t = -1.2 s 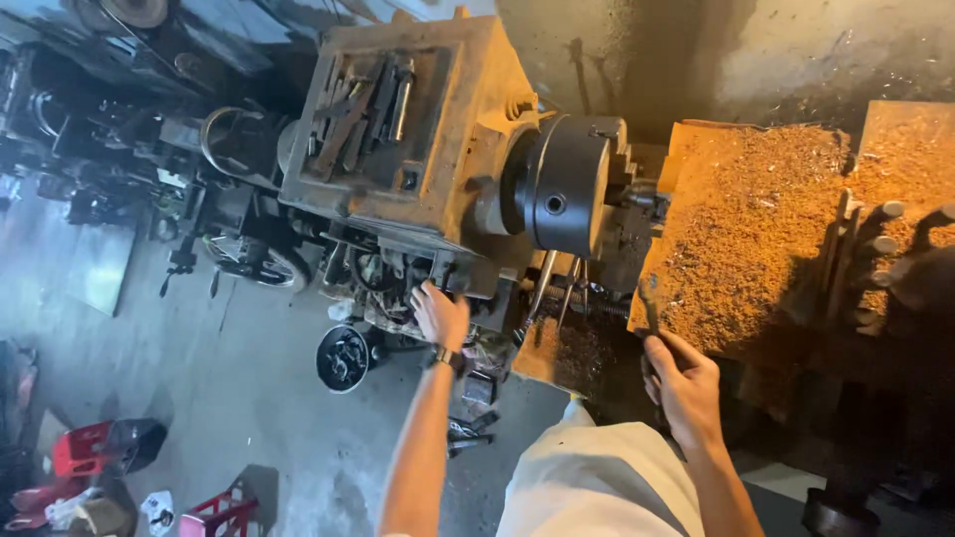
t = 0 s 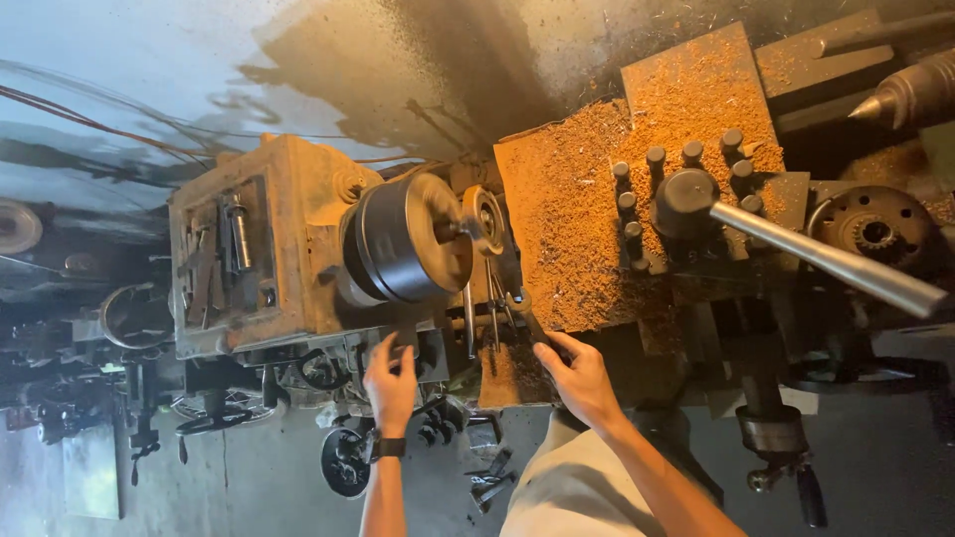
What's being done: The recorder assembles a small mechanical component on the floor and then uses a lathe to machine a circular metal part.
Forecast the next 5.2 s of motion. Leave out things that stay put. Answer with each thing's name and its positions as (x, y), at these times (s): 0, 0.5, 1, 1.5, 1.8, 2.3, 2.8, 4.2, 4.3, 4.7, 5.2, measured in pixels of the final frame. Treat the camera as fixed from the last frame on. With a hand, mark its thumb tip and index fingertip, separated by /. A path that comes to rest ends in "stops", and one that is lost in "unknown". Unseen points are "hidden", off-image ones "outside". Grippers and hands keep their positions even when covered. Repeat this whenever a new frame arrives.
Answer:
flat metal wrench: (539, 331) (547, 316) (509, 258) (514, 265) (513, 245) (534, 327) (517, 340) (530, 321) (530, 320) (512, 344) hidden
left hand: (407, 349)/(394, 334) (428, 298)/(422, 283) (493, 258)/(468, 190) (495, 261)/(472, 195) (496, 316)/(486, 276) (390, 352)/(370, 351) (374, 357)/(363, 366) (444, 295)/(437, 274) (438, 281)/(431, 260) (436, 226)/(410, 198) (438, 228)/(413, 199)
right hand: (537, 349)/(534, 341) (544, 339)/(537, 323) (518, 277)/(519, 262) (513, 269)/(515, 248) (515, 268)/(516, 248) (530, 338)/(526, 328) (522, 358)/(516, 347) (536, 342)/(532, 331) (536, 339)/(533, 330) (525, 367)/(530, 352) (518, 337)/(521, 320)

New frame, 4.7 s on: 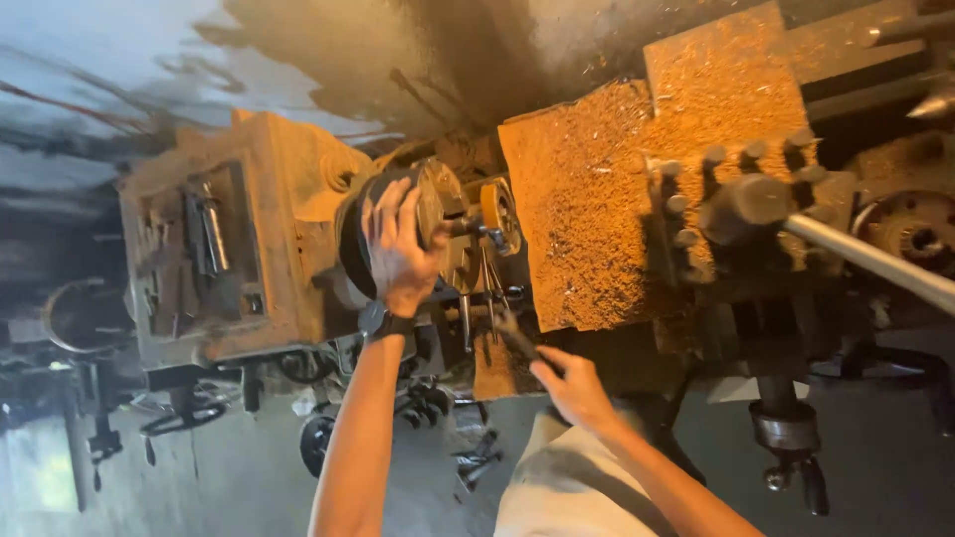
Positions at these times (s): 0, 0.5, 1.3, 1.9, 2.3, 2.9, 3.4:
hollow metal cylinder: hidden hidden hidden hidden (723, 416) (586, 377) (600, 379)
left hand: (450, 221)/(418, 187) (454, 224)/(420, 188) (643, 414)/(646, 384) (602, 399)/(594, 377) (368, 368)/(343, 376) (363, 352)/(356, 354) (443, 360)/(426, 345)
right hand: (536, 366)/(539, 349) (513, 325)/(515, 307) (829, 420)/(821, 415) (900, 326)/(924, 313) (713, 418)/(705, 398) (574, 400)/(571, 362) (590, 401)/(586, 368)

